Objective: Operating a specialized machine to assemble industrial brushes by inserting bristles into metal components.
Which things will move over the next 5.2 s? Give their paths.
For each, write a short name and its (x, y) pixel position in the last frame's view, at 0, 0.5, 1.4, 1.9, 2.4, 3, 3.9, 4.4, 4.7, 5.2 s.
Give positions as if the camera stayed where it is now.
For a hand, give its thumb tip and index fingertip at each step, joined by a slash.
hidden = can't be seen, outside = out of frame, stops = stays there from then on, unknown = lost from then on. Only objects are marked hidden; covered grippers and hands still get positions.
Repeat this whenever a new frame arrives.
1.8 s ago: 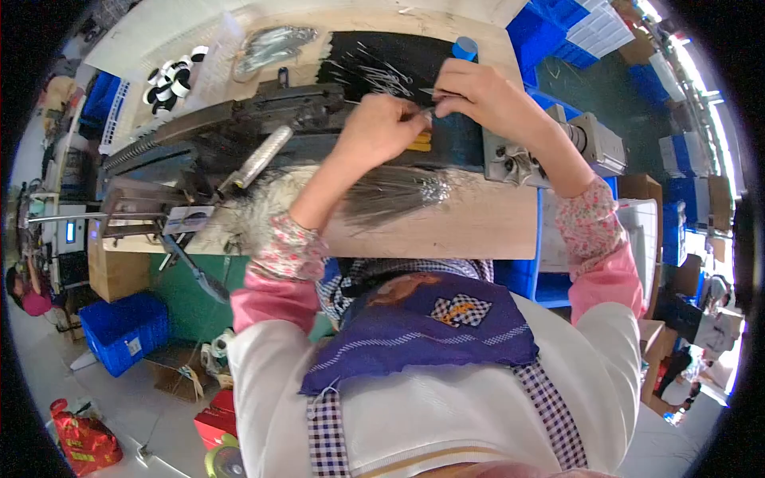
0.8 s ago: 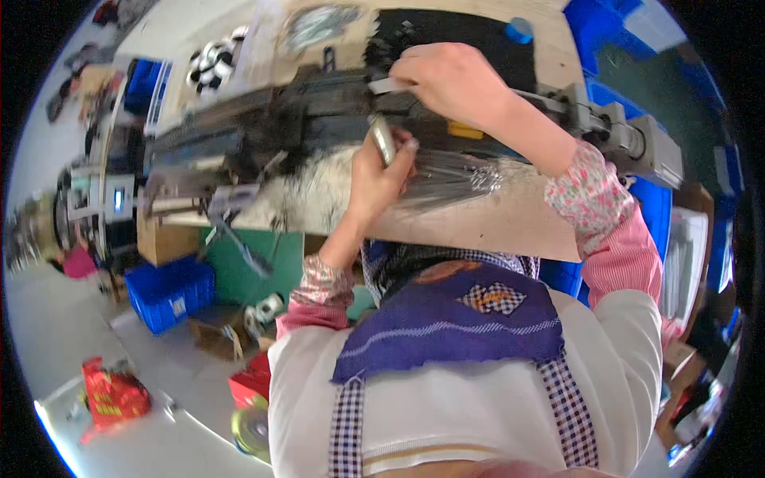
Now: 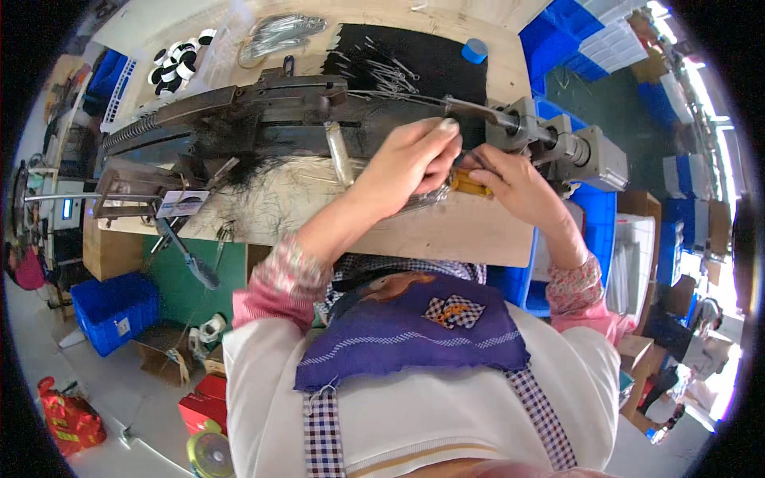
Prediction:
yellow bristle holder: (471, 184) (421, 62) (375, 84) (381, 94) (378, 93) (378, 90) (404, 121) (426, 127) stops
small flat metal plate: (471, 161) (407, 49) (389, 73) (379, 88) (378, 84) (381, 65) (420, 162) (433, 199) (442, 165) (461, 85)
blue-handled cutter lever: (203, 272) (203, 272) (203, 272) (203, 272) (203, 272) (203, 272) (203, 272) (168, 272) (185, 253) (202, 263)
looped wire brush stem: (394, 98) (411, 93) hidden hidden hidden hidden (404, 99) stops
looped wire brush stem: hidden hidden hidden hidden hidden hidden hidden (401, 188) (477, 177) hidden
left hand: (456, 126)/(453, 153) (380, 91)/(393, 108) (330, 86)/(399, 82) (325, 94)/(389, 89) (324, 90)/(390, 85) (324, 92)/(387, 88) (393, 129)/(398, 130) (181, 269)/(145, 269) (210, 254)/(175, 250) (328, 173)/(343, 177)
right hand: (475, 173)/(472, 164) (434, 65)/(422, 47) (408, 117)/(385, 96) (403, 88)/(397, 83) (403, 90)/(395, 83) (410, 77)/(402, 62) (444, 195)/(432, 179) (444, 206)/(434, 198) (511, 164)/(510, 161) (465, 96)/(461, 86)

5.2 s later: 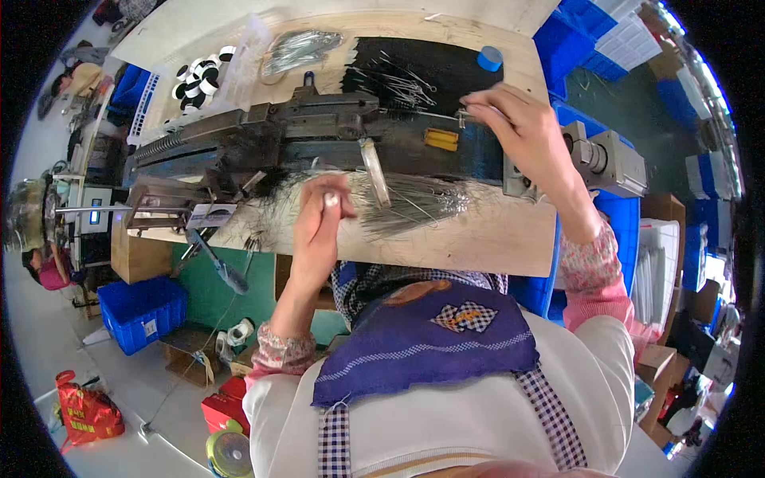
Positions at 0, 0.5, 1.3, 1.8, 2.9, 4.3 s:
yellow bristle holder: (441, 140) (441, 140) (441, 140) (441, 140) (508, 204) (389, 111)
small flat metal plate: (470, 102) (429, 147) (413, 119) (390, 106) (526, 188) (397, 94)
tape-wrapped clamp lever: (374, 172) (285, 158) (279, 165) (319, 153) (368, 179) (368, 179)
looped wire brush stem: (421, 114) (407, 129) hidden hidden hidden hidden
looped wire brush stem: hidden hidden (394, 116) (370, 108) (422, 115) (422, 115)
left hand: (345, 194)/(361, 197) (250, 179)/(260, 156) (378, 128)/(382, 116) (327, 130)/(359, 138) (437, 125)/(445, 145) (334, 123)/(402, 108)
right hand: (474, 113)/(470, 102) (452, 141)/(442, 131) (416, 122)/(409, 110) (381, 115)/(382, 104) (507, 187)/(518, 180) (421, 98)/(410, 89)

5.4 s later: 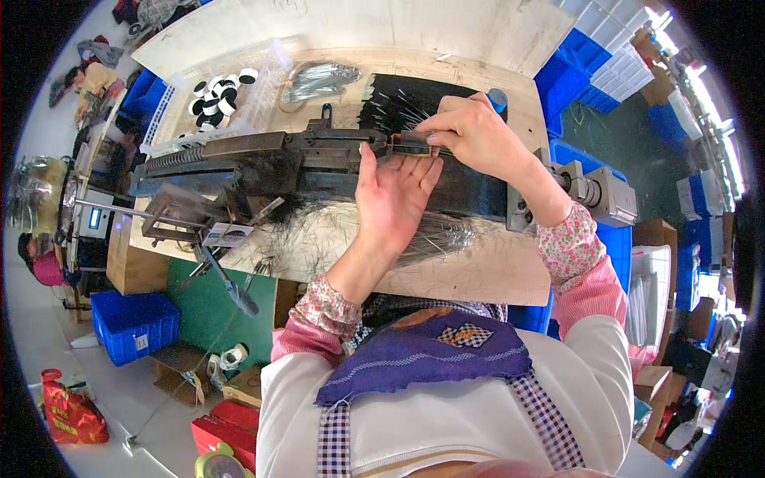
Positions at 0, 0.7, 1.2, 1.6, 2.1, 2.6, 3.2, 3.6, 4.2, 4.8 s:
yellow bristle holder: (410, 146) (401, 145) (420, 161) (436, 217) stops
small flat metal plate: (414, 136) (422, 130) (447, 206) (459, 252) (605, 186) (485, 151) (437, 134) (461, 156) (410, 143) (430, 198)
tape-wrapped clamp lever: (396, 207) (396, 207) (396, 207) (396, 207) (396, 207) (396, 207) (396, 207) (396, 207) (312, 193) (384, 201)
blue-handled cutter lever: (241, 299) (241, 299) (241, 299) (241, 299) (212, 299) (243, 300) stops
looped wire brush stem: (439, 152) (439, 152) (439, 152) (439, 152) (439, 152) (439, 152) (419, 130) hidden hidden hidden
looped wire brush stem: hidden hidden hidden hidden (524, 202) hidden hidden (455, 165) (393, 145) (425, 152)
left hand: (360, 142)/(420, 139) (351, 149)/(402, 160) (398, 160)/(417, 159) (374, 253)/(368, 214) (225, 290)/(188, 289) (362, 227)/(371, 226) (333, 238)/(346, 234) (445, 169)/(442, 171) (321, 170)/(359, 182) (334, 206)/(345, 224)
right hand: (435, 140)/(423, 132) (434, 162)/(436, 150) (457, 209)/(453, 194) (468, 254)/(463, 243) (582, 180)/(575, 174) (487, 161)/(484, 148) (455, 146)/(448, 133) (468, 160)/(466, 151) (402, 150)/(402, 138) (430, 198)/(438, 177)

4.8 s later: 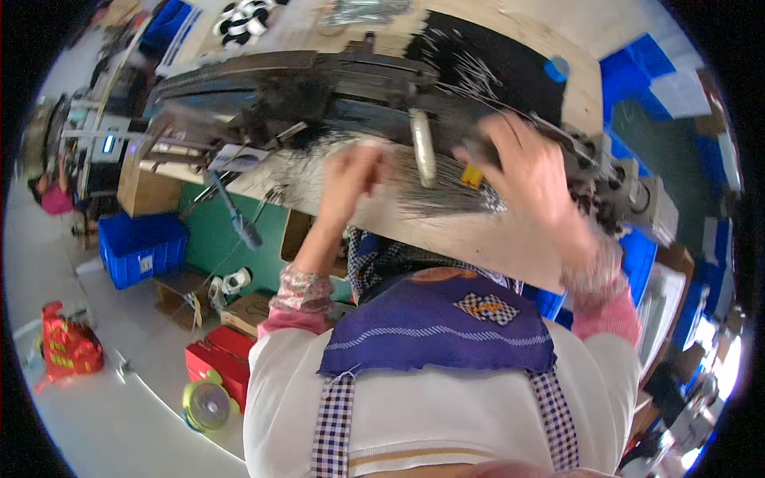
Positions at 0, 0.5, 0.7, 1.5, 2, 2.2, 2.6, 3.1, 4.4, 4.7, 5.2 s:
yellow bristle holder: (472, 176) (506, 163) (498, 148) (465, 91) (475, 92) (463, 90) (462, 94) (467, 90) hidden (463, 90) (463, 101)
small flat metal plate: (476, 151) (499, 141) (496, 130) (485, 84) (482, 60) (518, 39) (478, 87) (468, 82) (454, 91) (479, 73) hidden
looped wire brush stem: (480, 99) (480, 99) (480, 99) (453, 87) (489, 100) (500, 104) stops
left hand: (365, 139)/(374, 159) (311, 138)/(329, 145) (537, 135)/(533, 158) (474, 96)/(486, 114) (449, 76)/(502, 90) (417, 72)/(485, 85) (415, 89)/(478, 90) (414, 80)/(479, 86) (406, 80)/(469, 88) (396, 82)/(460, 97) (428, 86)/(459, 98)
right hand: (476, 151)/(490, 131) (505, 149)/(510, 137) (504, 145)/(509, 148) (498, 92)/(479, 76) (484, 79)/(470, 72) (521, 63)/(510, 36) (503, 93)/(493, 83) (498, 100)/(485, 90) (481, 98)/(473, 84) (500, 101)/(495, 80) (499, 135)/(502, 119)

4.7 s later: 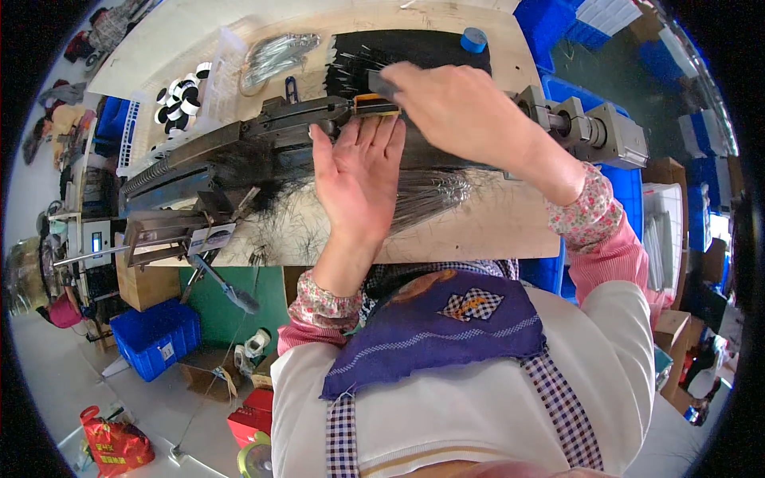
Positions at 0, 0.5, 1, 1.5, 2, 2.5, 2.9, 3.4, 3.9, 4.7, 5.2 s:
yellow bristle holder: (375, 105) (381, 114) (413, 171) stops
small flat metal plate: (381, 84) hidden hidden hidden (459, 182) (474, 178) (478, 184) hidden hidden (406, 104) (418, 109)
tape-wrapped clamp lever: (376, 169) (376, 169) (376, 169) (376, 169) (376, 169) (376, 169) (376, 169) (376, 169) (376, 169) (358, 157) (275, 179)
blue-handled cutter lever: (241, 299) (241, 299) (241, 299) (221, 298) (239, 293) stops
looped wire brush stem: (415, 103) (415, 103) (415, 103) (415, 103) (415, 103) (415, 103) (415, 103) (415, 103) (415, 103) (397, 94) hidden
left hand: (310, 125)/(372, 114) (340, 117)/(374, 114) (350, 231)/(313, 191) (229, 286)/(194, 295) (349, 229)/(335, 196) (346, 228)/(343, 207) (373, 232)/(378, 205) (402, 221)/(410, 195) (385, 238)/(392, 211) (368, 182)/(387, 190) (260, 237)/(281, 220)
right hand: (411, 101)/(399, 84) (425, 132)/(422, 116) (411, 200)/(405, 194) (403, 192)/(407, 181) (455, 185)/(457, 175) (462, 187)/(469, 175) (464, 188)/(470, 183) (445, 189)/(447, 179) (426, 189)/(435, 178) (433, 109)/(428, 102) (438, 109)/(431, 102)

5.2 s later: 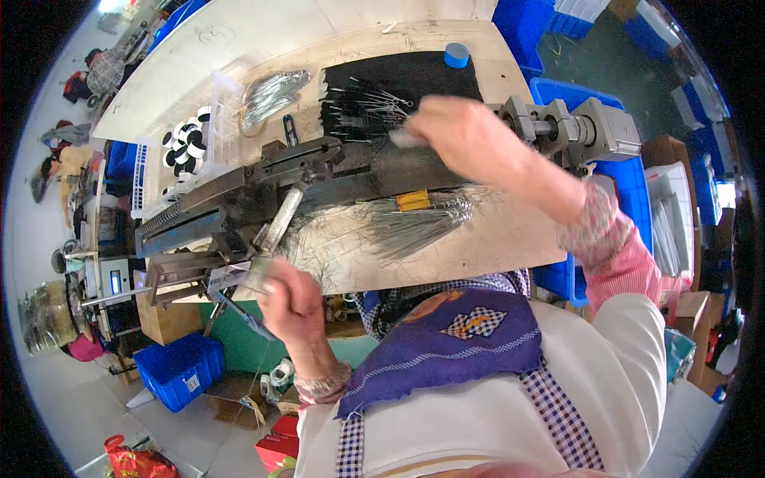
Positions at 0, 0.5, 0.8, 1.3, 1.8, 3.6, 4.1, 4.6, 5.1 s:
yellow bristle holder: (412, 201) (412, 201) (412, 201) (412, 201) hidden (381, 135) (364, 143) (363, 140) (356, 141)
small flat metal plate: (405, 137) (433, 113) (376, 126) (336, 144) (410, 213) (378, 94) (365, 132) (367, 132) (372, 121)
tape-wrapped clamp lever: (281, 220) (281, 218) (281, 218) (354, 196) (353, 208) (353, 208) hidden hidden hidden
looped wire brush stem: hidden (430, 133) (350, 141) (471, 121) (408, 127) (408, 127) hidden hidden hidden
left hand: (270, 276)/(288, 259) (423, 146)/(411, 150) (322, 160)/(325, 145) (352, 188)/(363, 186) (253, 250)/(279, 246) (363, 141)/(400, 133) (327, 158)/(388, 124) (319, 156)/(378, 127) (306, 164)/(358, 156)
right hand: (424, 135)/(417, 128) (432, 133)/(431, 119) (366, 140)/(363, 129) (355, 148)/(354, 135) (416, 202)/(403, 197) (380, 122)/(368, 116) (398, 134)/(374, 123) (392, 129)/(379, 124) (394, 139)/(382, 118)

